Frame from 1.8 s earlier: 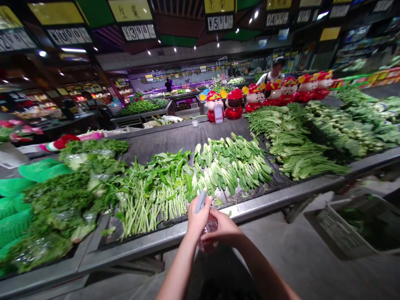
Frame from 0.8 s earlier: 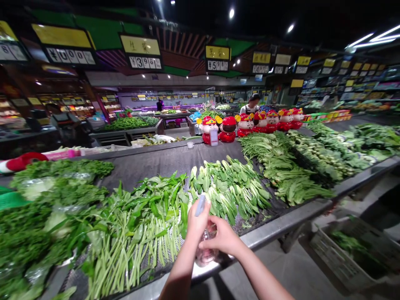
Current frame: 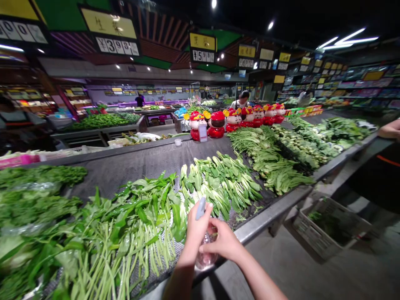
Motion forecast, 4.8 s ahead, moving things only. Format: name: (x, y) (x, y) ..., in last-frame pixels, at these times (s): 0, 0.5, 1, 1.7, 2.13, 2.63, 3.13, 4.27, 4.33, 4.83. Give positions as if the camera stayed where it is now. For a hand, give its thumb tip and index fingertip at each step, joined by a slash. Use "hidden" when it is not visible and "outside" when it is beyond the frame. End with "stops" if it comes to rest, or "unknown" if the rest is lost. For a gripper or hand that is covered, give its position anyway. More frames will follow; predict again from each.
clear pink spray bottle with gray-blue top: (206, 238) (221, 225) (234, 207) (249, 195) (258, 191) (263, 198) (268, 206) (272, 226) (272, 225) (268, 210)
left hand: (212, 204)/(210, 208) (225, 193)/(222, 197) (236, 179)/(233, 186) (248, 169)/(246, 175) (254, 168)/(252, 173) (259, 175)/(258, 182) (263, 181)/(261, 188) (267, 196)/(263, 198) (267, 195)/(264, 199) (262, 185)/(261, 191)
right hand: (202, 252)/(204, 227) (218, 239)/(217, 217) (233, 220)/(229, 197) (251, 200)/(246, 185) (260, 199)/(253, 185) (265, 208)/(259, 196) (270, 214)/(260, 204) (276, 232)/(263, 222) (275, 230)/(262, 220) (272, 218)/(261, 208)

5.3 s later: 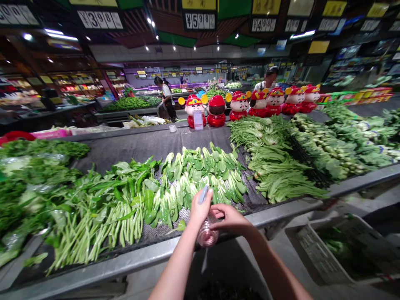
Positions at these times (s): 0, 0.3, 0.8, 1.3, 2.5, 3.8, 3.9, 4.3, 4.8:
clear pink spray bottle with gray-blue top: (207, 222) (198, 218) (177, 225) (170, 225) (145, 249) (148, 236) (146, 239) (139, 240) (118, 244)
left hand: (213, 190)/(212, 198) (202, 187)/(203, 196) (181, 192)/(183, 199) (175, 193)/(177, 199) (166, 216)/(165, 224) (155, 199)/(158, 206) (153, 201)/(156, 207) (145, 201)/(150, 210) (129, 205)/(135, 212)
right hand: (210, 231)/(208, 211) (203, 231)/(201, 212) (180, 239)/(180, 218) (170, 241)/(174, 219) (143, 265)/(150, 251) (147, 252)/(151, 224) unknown

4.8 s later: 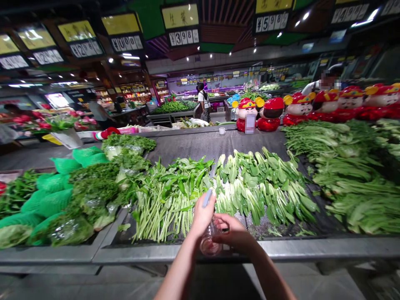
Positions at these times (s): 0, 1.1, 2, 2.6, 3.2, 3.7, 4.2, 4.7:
clear pink spray bottle with gray-blue top: (209, 228) (201, 233) (189, 244) (186, 245) (176, 252) (167, 251) (157, 248) (154, 246)
left hand: (215, 194)/(216, 201) (212, 201)/(212, 207) (204, 212)/(203, 219) (203, 214)/(203, 221) (197, 221)/(194, 231) (187, 221)/(187, 227) (173, 214)/(175, 220) (165, 211)/(169, 215)

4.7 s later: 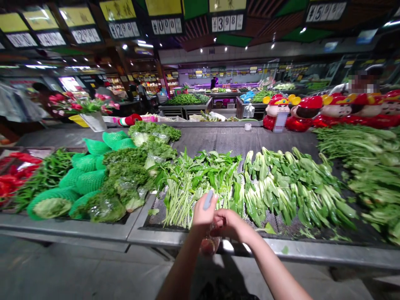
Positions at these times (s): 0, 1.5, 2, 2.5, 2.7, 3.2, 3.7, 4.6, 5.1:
clear pink spray bottle with gray-blue top: (209, 228) (182, 235) (168, 243) (156, 249) (150, 252) (134, 257) (141, 277) (140, 276) (141, 272)
left hand: (216, 196)/(217, 201) (185, 197)/(187, 203) (173, 203)/(176, 209) (163, 207)/(167, 213) (157, 209)/(161, 214) (143, 219)/(150, 223) (150, 238)/(153, 243) (152, 238)/(154, 246) (154, 236)/(156, 239)
right hand: (213, 237)/(214, 228) (185, 246)/(178, 228) (170, 256)/(164, 241) (158, 259)/(153, 249) (153, 261)/(150, 250) (144, 260)/(138, 255) (151, 272)/(152, 270) (202, 235)/(204, 222) (204, 239)/(205, 230)

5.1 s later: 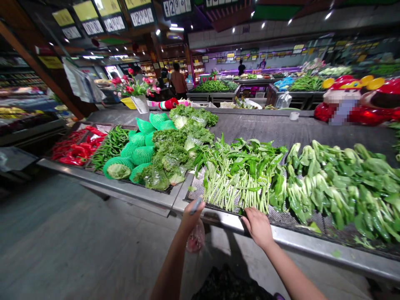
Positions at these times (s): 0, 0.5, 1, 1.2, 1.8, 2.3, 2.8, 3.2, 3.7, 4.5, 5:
clear pink spray bottle with gray-blue top: (196, 229) (200, 222) (206, 222) (207, 223) (215, 212) (224, 207) (236, 194) (244, 189) (252, 190) (275, 202) (286, 218)
left hand: (205, 203)/(205, 206) (210, 196)/(211, 199) (220, 197)/(219, 202) (221, 197)/(220, 204) (230, 191)/(230, 191) (239, 184)/(237, 191) (254, 170)/(250, 178) (261, 165)/(257, 173) (270, 168)/(265, 176) (295, 179)/(288, 187) (306, 192)/(299, 201)
right hand: (245, 216)/(245, 209) (246, 217)/(246, 214) (245, 216)/(247, 214) (245, 217)/(247, 215) (245, 217)/(246, 216) (255, 213)/(253, 205) (268, 213)/(267, 211) (268, 212)/(267, 212) (268, 211)/(268, 211) (320, 219)/(316, 209) (327, 231)/(326, 221)

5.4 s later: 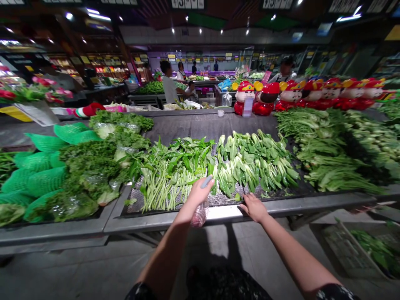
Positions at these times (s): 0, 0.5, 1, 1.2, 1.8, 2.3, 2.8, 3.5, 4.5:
clear pink spray bottle with gray-blue top: (201, 205) (215, 201) (234, 199) (236, 191) (230, 172) (233, 174) (249, 172) (281, 173) (306, 176)
left hand: (215, 181)/(213, 187) (228, 177)/(225, 183) (240, 172)/(238, 180) (242, 164)/(239, 172) (239, 147)/(236, 155) (244, 152)/(240, 160) (256, 150)/(253, 159) (283, 151)/(281, 160) (308, 152)/(304, 160)
right hand: (241, 204)/(243, 195) (260, 202)/(261, 192) (260, 203)/(261, 192) (260, 203)/(261, 192) (258, 200)/(259, 191) (257, 200)/(259, 191) (269, 196)/(266, 186) (297, 190)/(292, 182) (307, 187)/(302, 178)

